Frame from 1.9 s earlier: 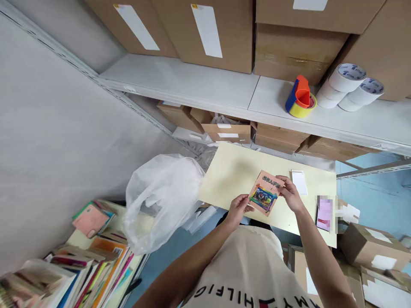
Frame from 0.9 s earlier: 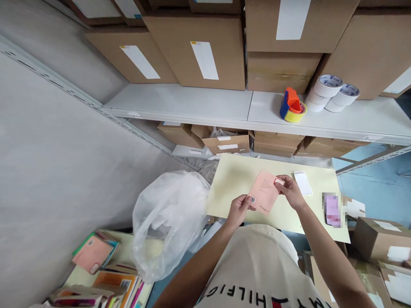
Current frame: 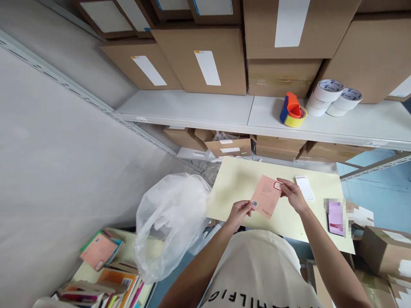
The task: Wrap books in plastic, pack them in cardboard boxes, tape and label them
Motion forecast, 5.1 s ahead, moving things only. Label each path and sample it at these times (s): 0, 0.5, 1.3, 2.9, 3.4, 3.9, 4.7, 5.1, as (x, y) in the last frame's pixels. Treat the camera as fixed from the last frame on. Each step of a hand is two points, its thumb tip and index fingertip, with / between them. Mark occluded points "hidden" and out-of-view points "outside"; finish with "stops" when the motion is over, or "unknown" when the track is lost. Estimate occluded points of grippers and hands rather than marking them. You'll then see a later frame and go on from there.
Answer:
small pink illustrated book: (266, 196) (261, 201) (254, 213) (233, 190) (231, 187) (233, 176) (231, 175) (230, 174)
left hand: (255, 202)/(254, 207) (252, 215)/(250, 206) (244, 217)/(243, 217) (224, 199)/(225, 191) (225, 195)/(222, 186) (224, 185)/(224, 176) (224, 185)/(222, 177) (242, 156)/(245, 153)
right hand: (280, 184)/(275, 181) (271, 186)/(267, 186) (253, 199)/(253, 195) (235, 196)/(238, 193) (234, 194)/(236, 187) (233, 185)/(234, 177) (234, 190)/(243, 181) (276, 173)/(283, 166)

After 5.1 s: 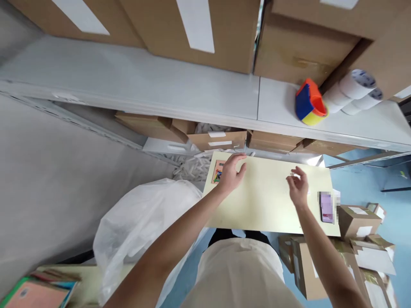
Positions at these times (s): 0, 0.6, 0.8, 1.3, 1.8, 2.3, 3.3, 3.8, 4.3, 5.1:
orange and blue tape dispenser: (310, 103) (309, 108) (313, 154) (288, 198) stops
translucent white wrapping sheet: hidden hidden hidden hidden hidden hidden outside hidden hidden (201, 283)
left hand: (252, 161)/(255, 156) (320, 113)/(312, 108) (319, 171)/(310, 158) (292, 206)/(285, 201) (292, 205)/(284, 199) (247, 233)/(242, 226) (139, 285)/(134, 282) outside unknown
right hand: (287, 177)/(293, 168) (331, 121)/(323, 114) (331, 175)/(331, 161) (298, 210)/(295, 201) (298, 208)/(298, 199) (276, 212)/(275, 205) (134, 262)/(138, 262) unknown

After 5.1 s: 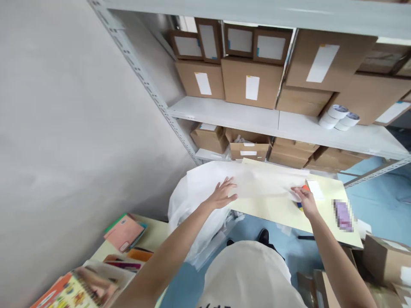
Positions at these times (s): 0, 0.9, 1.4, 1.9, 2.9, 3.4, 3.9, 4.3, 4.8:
small pink illustrated book: (249, 173) (249, 173) (249, 173) (249, 174) (277, 201) (282, 205) (282, 206) (283, 206) (284, 196)
translucent white wrapping sheet: (247, 184) (267, 194) (266, 194) (257, 193) (257, 193) (261, 197) (260, 197) (263, 196) (257, 190)
left hand: (240, 196)/(238, 188) (256, 205)/(250, 192) (242, 189)/(234, 186) (245, 178)/(243, 176) (270, 206)/(270, 198) (279, 216)/(279, 206) (279, 220)/(280, 210) (283, 217)/(284, 209) unknown
right hand: (296, 188)/(291, 191) (280, 216)/(280, 199) (282, 217)/(282, 202) (254, 181)/(257, 178) (283, 205)/(286, 206) (291, 215)/(292, 210) (288, 210)/(291, 212) (288, 210)/(291, 210) (282, 204)/(283, 202)

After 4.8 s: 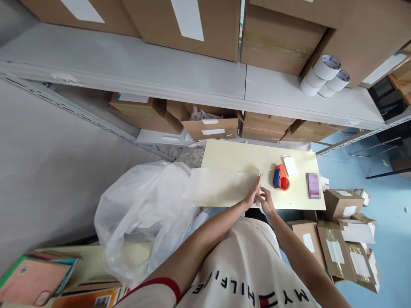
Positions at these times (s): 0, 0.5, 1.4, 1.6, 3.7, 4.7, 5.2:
small pink illustrated book: (259, 183) (251, 185) (264, 183) (257, 181) (238, 177) (221, 157) (220, 156)
translucent white wrapping sheet: (226, 187) (230, 187) (245, 184) (242, 184) (237, 179) (221, 159) (220, 158)
right hand: (257, 194)/(258, 189) (244, 195)/(245, 192) (265, 190)/(267, 188) (251, 189)/(254, 185) (237, 196)/(239, 187) (221, 169)/(222, 167) (227, 176)/(229, 170)

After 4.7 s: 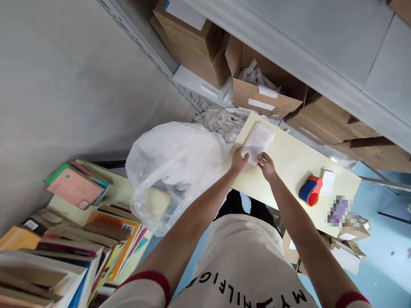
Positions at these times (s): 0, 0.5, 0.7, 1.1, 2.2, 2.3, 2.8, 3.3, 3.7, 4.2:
left hand: (247, 154)/(245, 148) (246, 160)/(241, 152) (244, 182)/(241, 174) (244, 216)/(239, 208) outside outside outside outside outside outside
right hand: (258, 158)/(258, 155) (260, 167)/(261, 158) (263, 191)/(264, 180) (268, 208)/(267, 200) outside outside outside outside outside outside/(232, 286)

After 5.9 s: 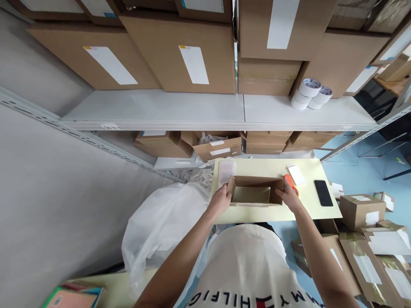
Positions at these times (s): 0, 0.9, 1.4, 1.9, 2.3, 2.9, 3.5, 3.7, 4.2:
orange and blue tape dispenser: (290, 182) (290, 182) (290, 182) (290, 182) (290, 182) (290, 182) (290, 182) (286, 184) (291, 174)
small cardboard box with white labels: (257, 191) (257, 189) (255, 190) (259, 184) (265, 187) (269, 180) (266, 185) (265, 182) (267, 187)
left hand: (231, 193)/(231, 189) (241, 201)/(239, 191) (240, 193)/(233, 179) (245, 186)/(238, 174) (249, 191)/(242, 177) (266, 195)/(259, 172) (260, 199)/(257, 175) (260, 195)/(256, 174) (267, 201)/(263, 180)
right hand: (276, 190)/(281, 177) (275, 198)/(273, 195) (273, 195)/(273, 182) (275, 188)/(277, 177) (280, 193)/(281, 181) (277, 185)/(278, 174) (283, 190)/(281, 180) (283, 188)/(287, 182) (299, 169)/(295, 169)

